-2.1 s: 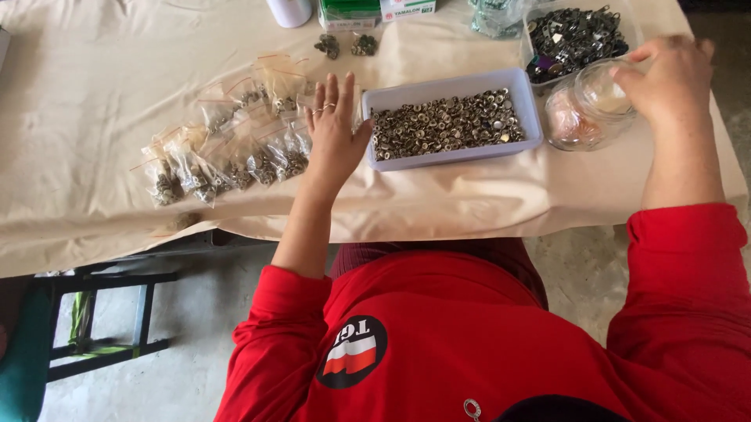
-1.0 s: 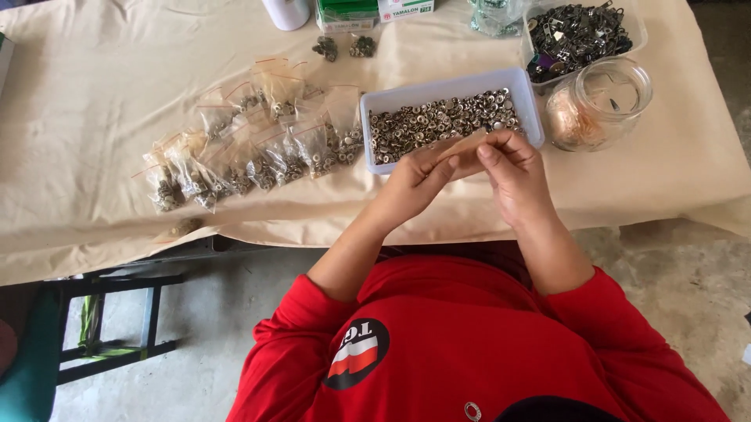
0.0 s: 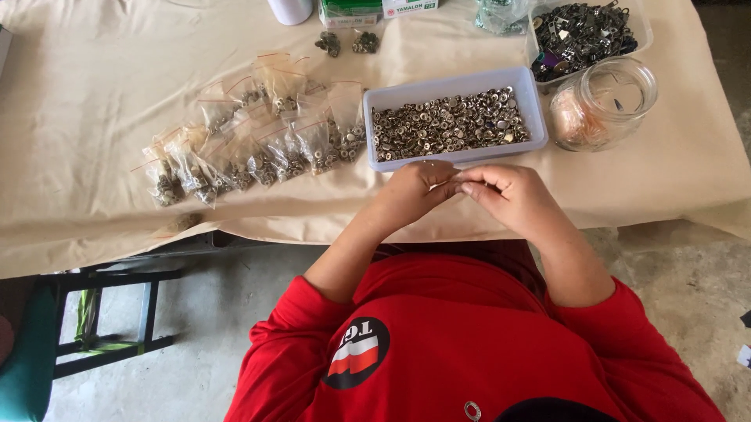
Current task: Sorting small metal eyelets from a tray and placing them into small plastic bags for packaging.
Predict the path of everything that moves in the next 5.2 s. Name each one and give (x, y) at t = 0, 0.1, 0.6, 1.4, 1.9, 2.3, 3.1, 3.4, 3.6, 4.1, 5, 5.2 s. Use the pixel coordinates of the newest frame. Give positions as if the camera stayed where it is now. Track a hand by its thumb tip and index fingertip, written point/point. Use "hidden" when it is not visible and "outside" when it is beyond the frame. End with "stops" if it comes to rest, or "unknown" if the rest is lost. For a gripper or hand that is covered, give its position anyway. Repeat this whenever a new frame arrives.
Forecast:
small clear zip bag: (451, 184) (457, 186) (457, 222) (445, 197) (400, 90) (421, 99) (426, 106) (427, 108) stops
handful of metal eyelets: hidden hidden hidden hidden hidden (452, 119) (479, 107) (470, 105) (460, 105) stops
left hand: (459, 188)/(462, 179) (462, 191)/(468, 178) (460, 235)/(474, 224) (444, 212)/(459, 192) (409, 98)/(409, 79) (429, 112)/(418, 86) (433, 122)/(421, 92) (434, 122)/(424, 92) stops
right hand: (463, 183)/(455, 177) (464, 194)/(455, 191) (459, 235)/(475, 245) (461, 190)/(442, 179) (436, 148)/(415, 138) (443, 129)/(444, 124) (469, 86)/(471, 86) (456, 89)/(460, 90) (446, 94)/(449, 95) (446, 95)/(448, 96) (442, 90)/(435, 88) (449, 87)/(444, 80)

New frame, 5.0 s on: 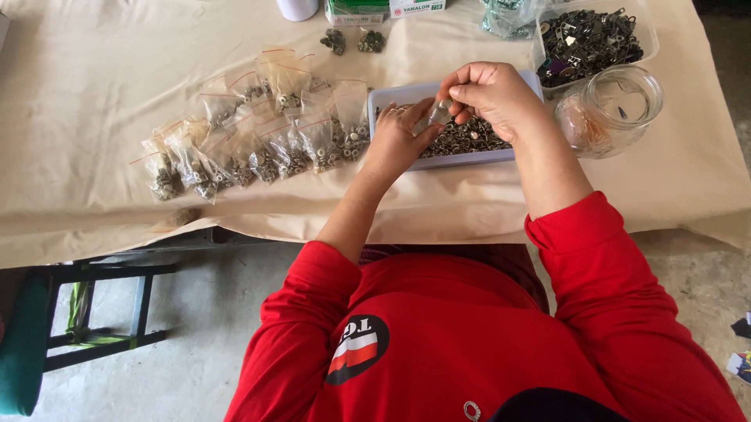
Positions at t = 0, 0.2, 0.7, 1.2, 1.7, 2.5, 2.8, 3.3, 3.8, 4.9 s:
handful of metal eyelets: (466, 110) (469, 106) (466, 91) (467, 91) (465, 93) (456, 98) hidden hidden hidden hidden
right hand: (451, 94)/(443, 92) (457, 91)/(453, 84) (456, 88)/(448, 82) (464, 90)/(457, 76) (464, 90)/(458, 76) (455, 105)/(430, 91) (467, 111)/(426, 97) (452, 86)/(440, 62) (447, 77)/(434, 60) (464, 113)/(465, 107)

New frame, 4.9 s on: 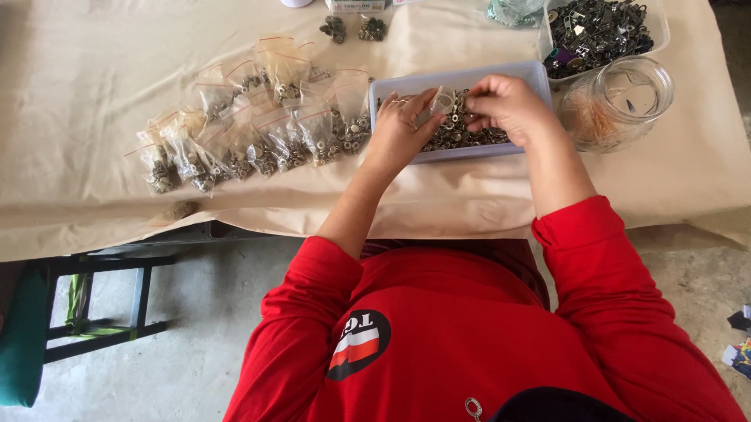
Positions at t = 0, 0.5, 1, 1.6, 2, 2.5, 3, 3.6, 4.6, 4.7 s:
handful of metal eyelets: (472, 115) (484, 100) (487, 94) (479, 112) (480, 91) (488, 95) (483, 105) (478, 88) (473, 73) (469, 79)
right hand: (468, 105)/(470, 98) (483, 86)/(477, 82) (498, 68)/(487, 75) (455, 92)/(456, 93) (481, 92)/(474, 64) (500, 61)/(479, 75) (464, 86)/(454, 80) (469, 86)/(464, 72) (462, 79)/(457, 64) (465, 93)/(449, 73)

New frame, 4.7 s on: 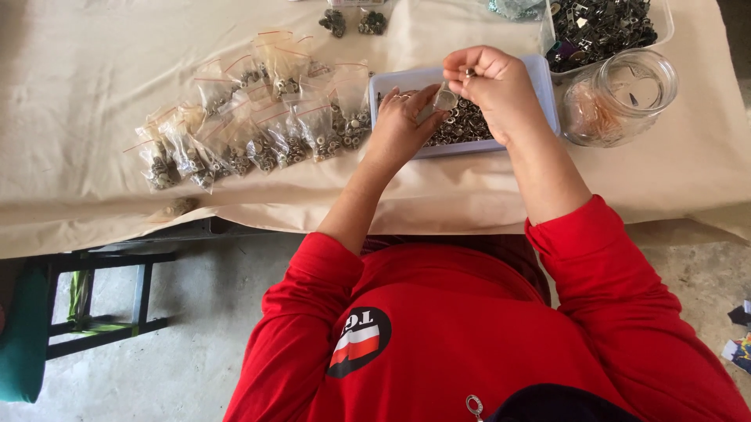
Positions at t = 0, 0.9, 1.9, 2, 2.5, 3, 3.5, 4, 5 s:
handful of metal eyelets: (469, 73) (469, 76) (484, 70) (480, 73) (478, 76) (475, 78) (457, 84) hidden hidden
right hand: (466, 87)/(450, 67) (473, 84)/(448, 66) (487, 77)/(481, 41) (482, 84)/(469, 44) (473, 78)/(462, 42) (480, 79)/(479, 51) (459, 90)/(437, 80) (476, 117)/(460, 97) (483, 89)/(482, 75)

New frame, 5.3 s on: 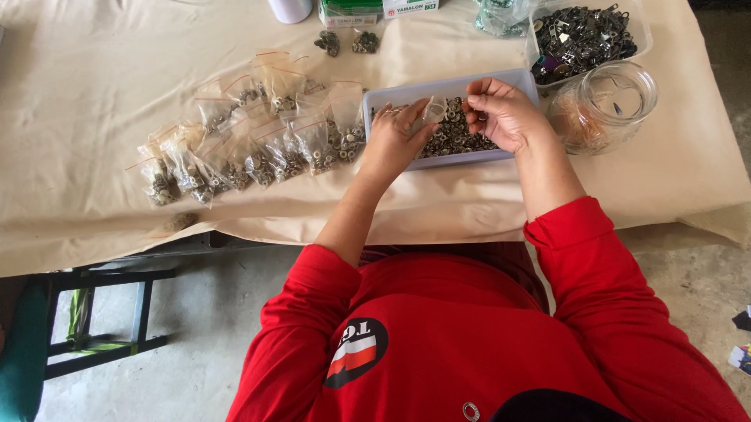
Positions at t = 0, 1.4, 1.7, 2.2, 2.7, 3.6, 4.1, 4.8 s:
handful of metal eyelets: (479, 111) hidden (451, 111) (468, 95) (469, 101) (462, 89) hidden hidden
right hand: (470, 101)/(470, 90) (442, 91)/(438, 86) (438, 96)/(432, 94) (464, 92)/(459, 66) (464, 85)/(454, 77) (461, 90)/(452, 65) (454, 103)/(428, 83) (466, 68)/(421, 70)

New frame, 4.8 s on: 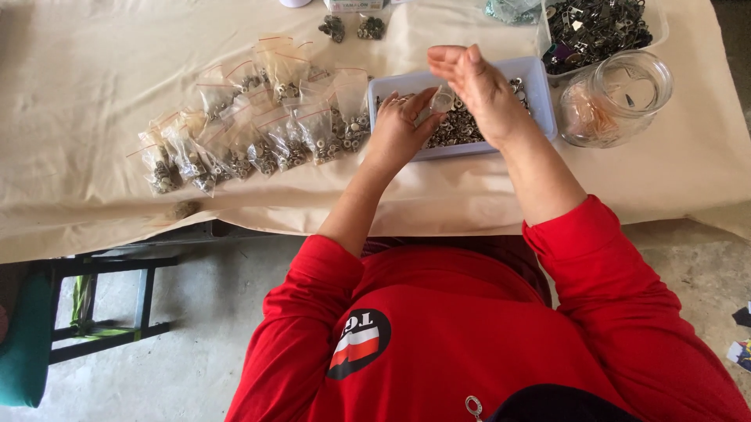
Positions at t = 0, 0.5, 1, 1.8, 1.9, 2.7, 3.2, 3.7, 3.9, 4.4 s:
handful of metal eyelets: hidden hidden (477, 103) (486, 94) (485, 95) (481, 95) (484, 90) (483, 95) (484, 98) (490, 80)
left hand: (442, 115)/(435, 88) (432, 107)/(423, 78) (439, 110)/(431, 82) (439, 114)/(433, 87) stops
right hand: (477, 54)/(429, 56) (437, 144)/(426, 124) (470, 109)/(467, 102) (486, 79)/(478, 74) (483, 82)/(476, 75) (464, 80)/(457, 70) (473, 73)/(465, 67) (468, 78)/(466, 73) (466, 79)/(464, 76) (496, 83)/(495, 56)

